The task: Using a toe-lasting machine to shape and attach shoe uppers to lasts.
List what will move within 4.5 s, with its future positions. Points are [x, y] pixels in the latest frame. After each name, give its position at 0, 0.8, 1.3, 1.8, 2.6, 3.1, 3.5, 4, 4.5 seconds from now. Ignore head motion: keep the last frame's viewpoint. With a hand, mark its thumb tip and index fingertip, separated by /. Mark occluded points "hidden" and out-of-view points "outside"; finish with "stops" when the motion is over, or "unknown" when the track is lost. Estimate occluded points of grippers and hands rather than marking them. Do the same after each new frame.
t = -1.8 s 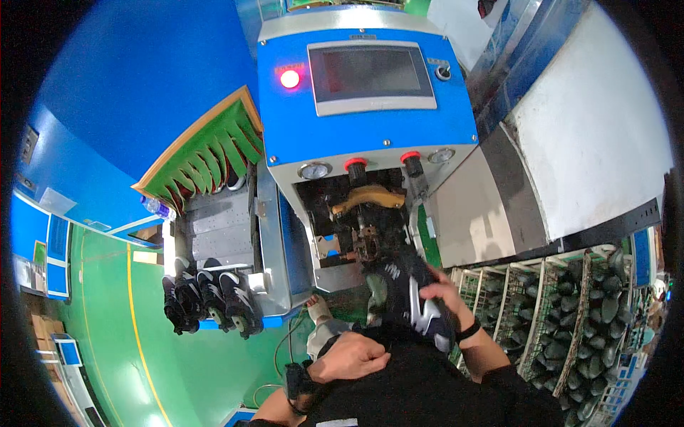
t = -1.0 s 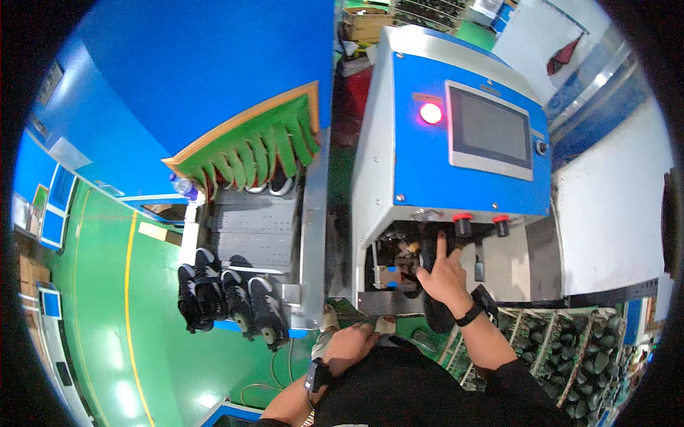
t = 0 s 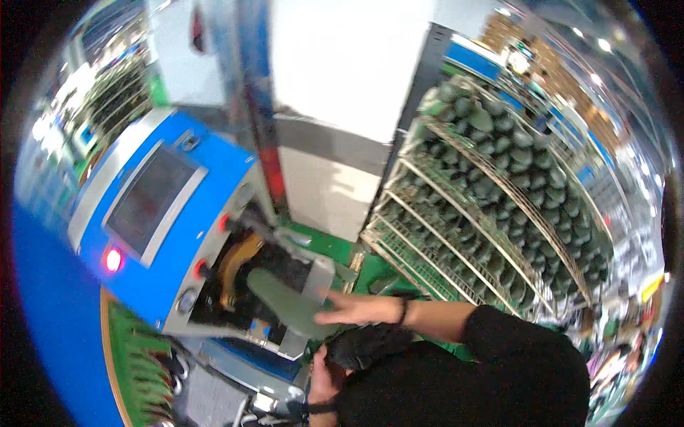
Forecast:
black sneaker with white logo: [366, 345] [376, 317] [264, 412] [255, 404] stops
black sneaker with white logo: [171, 386] [171, 386] [171, 386] [171, 386] [180, 411] [247, 392] [334, 310] [289, 289] [274, 298]
green shoe last: hidden hidden hidden hidden hidden [257, 386] [304, 322] hidden hidden
left hand: [322, 346]/[341, 343] [355, 330]/[347, 329] outside [265, 411]/[269, 418] [189, 410]/[193, 406] [297, 386]/[263, 387] [349, 335]/[354, 348] [310, 336]/[317, 342] [296, 334]/[302, 331]
right hand: [323, 327]/[324, 296] [485, 262]/[478, 262] [384, 255]/[381, 257] [182, 315]/[160, 282] [186, 317]/[165, 288] [273, 350]/[264, 354] [340, 302]/[328, 304] [295, 287]/[267, 256] [281, 286]/[256, 258]

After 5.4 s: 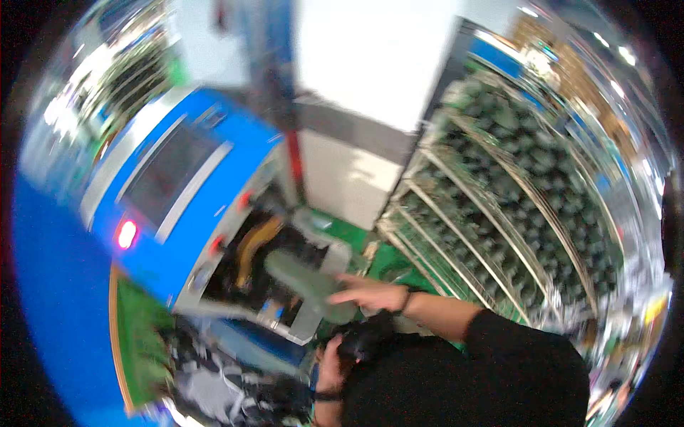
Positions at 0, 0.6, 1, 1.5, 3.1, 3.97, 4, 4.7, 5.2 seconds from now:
black sneaker with white logo: [361, 337] [417, 305] [430, 295] [306, 412] hidden hidden hidden hidden hidden
green shoe last: [310, 286] [471, 276] hidden hidden hidden hidden hidden hidden hidden
black sneaker with white logo: [195, 345] [195, 345] [195, 345] [195, 345] hidden [198, 362] [198, 367] [308, 309] [366, 281]
green shoe last: hidden hidden hidden hidden hidden [195, 353] [195, 361] [260, 331] [329, 292]
left hand: [340, 337]/[352, 331] [343, 330]/[347, 330] [360, 315]/[360, 317] [316, 426]/[309, 417] outside [211, 363]/[205, 368] [212, 369]/[208, 373] [302, 328]/[298, 334] [320, 334]/[341, 333]
right hand: [344, 305]/[331, 290] [486, 288]/[472, 288] [515, 275]/[510, 271] [446, 267]/[447, 273] [274, 292]/[270, 295] [193, 294]/[178, 282] [192, 294]/[177, 282] [325, 328]/[284, 275] [365, 260]/[346, 270]

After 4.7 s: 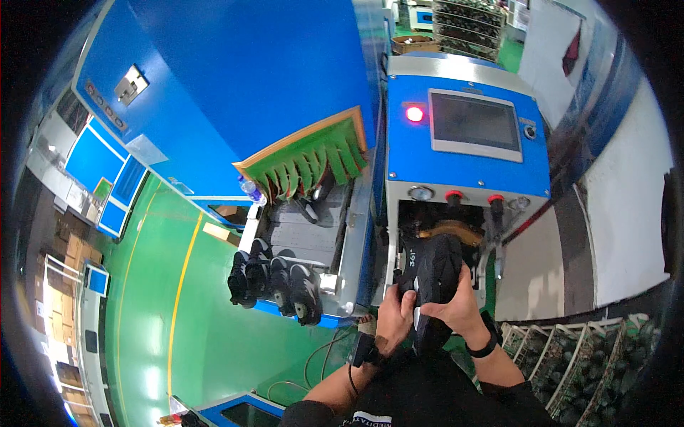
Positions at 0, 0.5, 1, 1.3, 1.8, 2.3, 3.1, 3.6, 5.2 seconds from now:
black sneaker with white logo: [433, 288] [469, 326] [467, 278] [453, 269] [456, 267] [423, 347] [426, 354] [446, 364] [328, 274]
green shoe last: [378, 257] [440, 302] hidden hidden hidden [449, 284] outside hidden hidden
left hand: [408, 290]/[398, 289] [405, 308]/[411, 325] [413, 314]/[410, 323] [400, 310]/[399, 316] [415, 304]/[415, 311] [423, 321]/[425, 345] [416, 321]/[417, 329] [415, 346]/[414, 339] [301, 252]/[310, 247]
right hand: [424, 309]/[450, 256] [483, 318]/[467, 307] [459, 272]/[478, 239] [445, 261]/[464, 229] [449, 268]/[474, 237] [423, 374]/[434, 336] outside outside [392, 213]/[407, 186]

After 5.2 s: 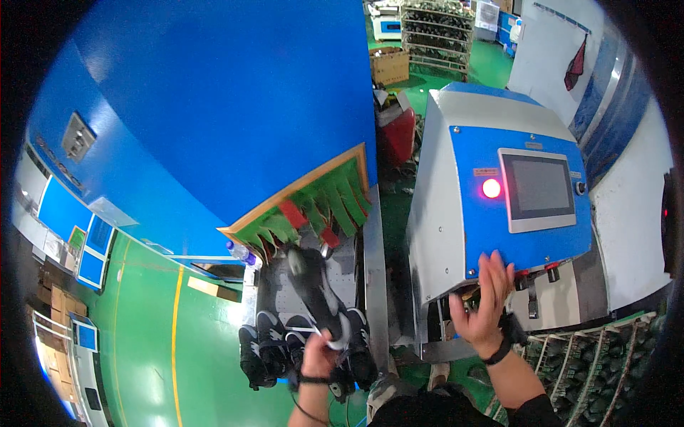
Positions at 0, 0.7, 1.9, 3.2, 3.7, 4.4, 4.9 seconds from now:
black sneaker with white logo: [359, 347] [359, 347] [359, 347] [359, 347] [359, 347] [359, 347] [340, 341]
black sneaker with white logo: [318, 294] [515, 393] [501, 335] [487, 402] [496, 407] [408, 383] [381, 348]
green shoe last: [296, 263] [460, 375] hidden outside hidden hidden hidden
left hand: [324, 331]/[331, 322] [477, 403]/[470, 387] [451, 356]/[454, 365] [471, 392]/[463, 378] [480, 391]/[474, 393] [379, 402]/[370, 396] [383, 372]/[371, 370]
right hand: [457, 304]/[478, 276] [507, 371]/[493, 376] [492, 327]/[514, 291] outside outside [510, 391]/[510, 387] [496, 388]/[486, 390]

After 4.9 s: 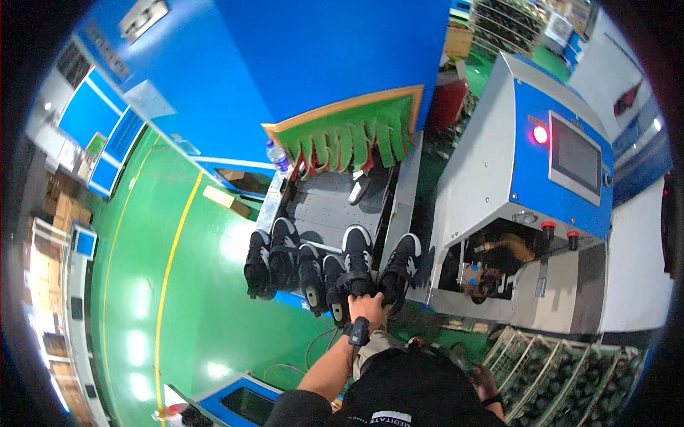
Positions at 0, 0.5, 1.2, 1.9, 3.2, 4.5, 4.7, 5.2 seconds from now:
black sneaker with white logo: [357, 262] [351, 389] outside hidden hidden hidden hidden hidden
black sneaker with white logo: [399, 272] [383, 374] outside hidden hidden hidden hidden hidden
black sneaker with white logo: [361, 186] [361, 186] [361, 186] [340, 182] [507, 358] [513, 281] [517, 277] [515, 270]
left hand: [389, 305]/[377, 302] [371, 400]/[362, 393] outside [342, 201]/[328, 188] [469, 361]/[462, 361] [442, 316]/[434, 315] [453, 315]/[446, 314] [526, 274]/[513, 258]
right hand: [481, 365]/[471, 365] [484, 330]/[480, 326] [480, 315]/[478, 315] [485, 218]/[519, 191] [488, 362]/[498, 317] [496, 288]/[524, 260] [497, 287]/[529, 263] [486, 288]/[522, 285]

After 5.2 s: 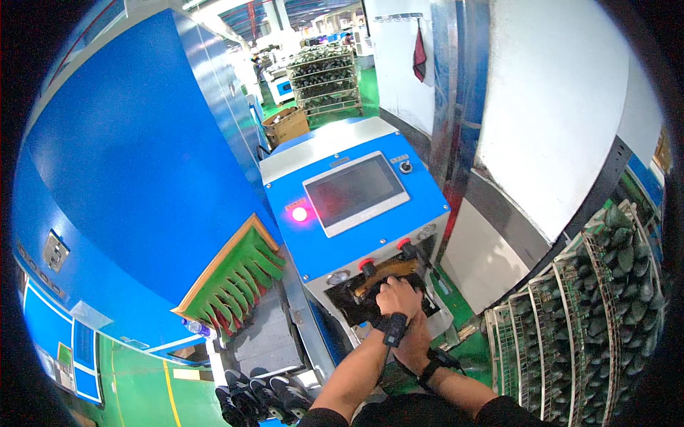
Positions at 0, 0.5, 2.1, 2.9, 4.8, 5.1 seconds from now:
black sneaker with white logo: [400, 299] [412, 371] [406, 371] [304, 369] stops
black sneaker with white logo: hidden hidden hidden hidden [440, 321] [416, 318]
left hand: [418, 290]/[399, 288] [378, 355]/[406, 370] [392, 377]/[382, 377] [300, 379]/[301, 381] [402, 367]/[405, 376] [384, 351]/[387, 359]
right hand: [387, 329]/[416, 303] [414, 401]/[420, 361] [533, 299]/[534, 301] [333, 274]/[332, 248] [436, 320]/[437, 284] [403, 318]/[396, 286]

